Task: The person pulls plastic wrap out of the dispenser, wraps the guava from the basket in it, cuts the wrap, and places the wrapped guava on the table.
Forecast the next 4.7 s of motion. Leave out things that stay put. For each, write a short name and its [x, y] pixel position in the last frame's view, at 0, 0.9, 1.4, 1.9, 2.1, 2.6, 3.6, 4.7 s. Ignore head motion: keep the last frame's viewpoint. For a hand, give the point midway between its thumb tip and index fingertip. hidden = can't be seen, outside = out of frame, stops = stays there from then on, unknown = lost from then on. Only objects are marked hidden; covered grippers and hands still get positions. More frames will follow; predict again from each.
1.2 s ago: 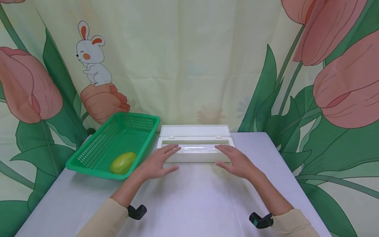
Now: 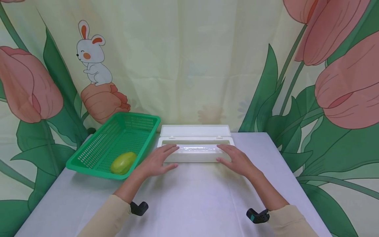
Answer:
left hand: [180, 157] [179, 153] [176, 152] [174, 150] [174, 149] [173, 147] [172, 144] [170, 144]
right hand: [219, 153] [219, 150] [221, 151] [222, 151] [222, 150] [223, 149] [225, 145] [228, 144]

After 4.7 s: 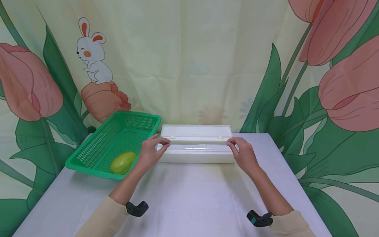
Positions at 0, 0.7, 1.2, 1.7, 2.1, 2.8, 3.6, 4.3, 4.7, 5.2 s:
left hand: [171, 144] [170, 144] [172, 147] [170, 149] [167, 148] [164, 147] [163, 144] [162, 144] stops
right hand: [229, 144] [233, 144] [231, 148] [233, 149] [234, 148] [238, 147] [242, 145] [245, 144] [247, 144] [248, 144]

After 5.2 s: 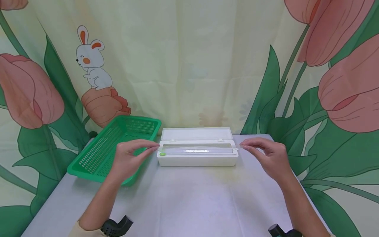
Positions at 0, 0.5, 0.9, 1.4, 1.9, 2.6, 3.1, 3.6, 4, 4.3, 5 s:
clear plastic wrap: [198, 149] [199, 151] [199, 151] [199, 152] [199, 153] [198, 156] [198, 160] [198, 161] [198, 162] [199, 164] [199, 169]
left hand: [157, 148] [155, 149] [154, 151] [152, 152] [147, 154] [140, 159] [134, 165] [136, 163] [142, 160] [149, 160] [157, 163]
right hand: [247, 148] [249, 149] [252, 151] [256, 153] [260, 157] [267, 165] [274, 173] [271, 171] [262, 165] [259, 163] [249, 163]

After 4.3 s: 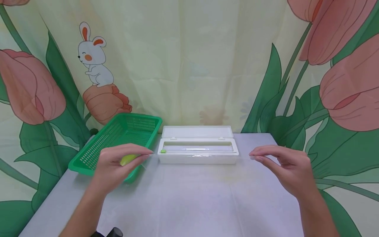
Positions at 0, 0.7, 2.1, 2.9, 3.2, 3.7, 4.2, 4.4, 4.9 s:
clear plastic wrap: [200, 160] [200, 166] [199, 167] [199, 174] [199, 177] [200, 183] [200, 185] [200, 187] [201, 192]
left hand: [150, 156] [158, 159] [165, 158] [168, 166] [169, 169] [169, 176] [168, 188] [167, 194] [167, 206]
right hand: [260, 160] [249, 161] [239, 155] [236, 165] [236, 170] [237, 178] [240, 188] [241, 195] [240, 205]

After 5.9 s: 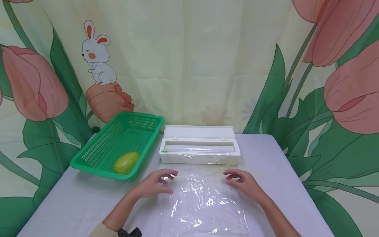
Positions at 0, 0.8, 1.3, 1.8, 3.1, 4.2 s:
left hand: [176, 183] [177, 174] [175, 173] [174, 178] [171, 178] [168, 168]
right hand: [227, 179] [222, 172] [225, 168] [227, 175] [231, 177] [239, 159]

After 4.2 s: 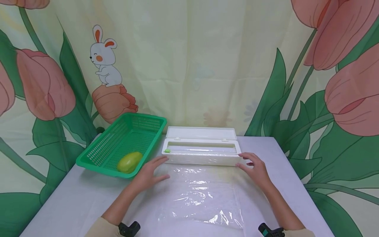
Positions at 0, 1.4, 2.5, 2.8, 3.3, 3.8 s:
left hand: [170, 168] [150, 155] [134, 154] [132, 156] [133, 159] [133, 161]
right hand: [240, 160] [241, 155] [239, 152] stops

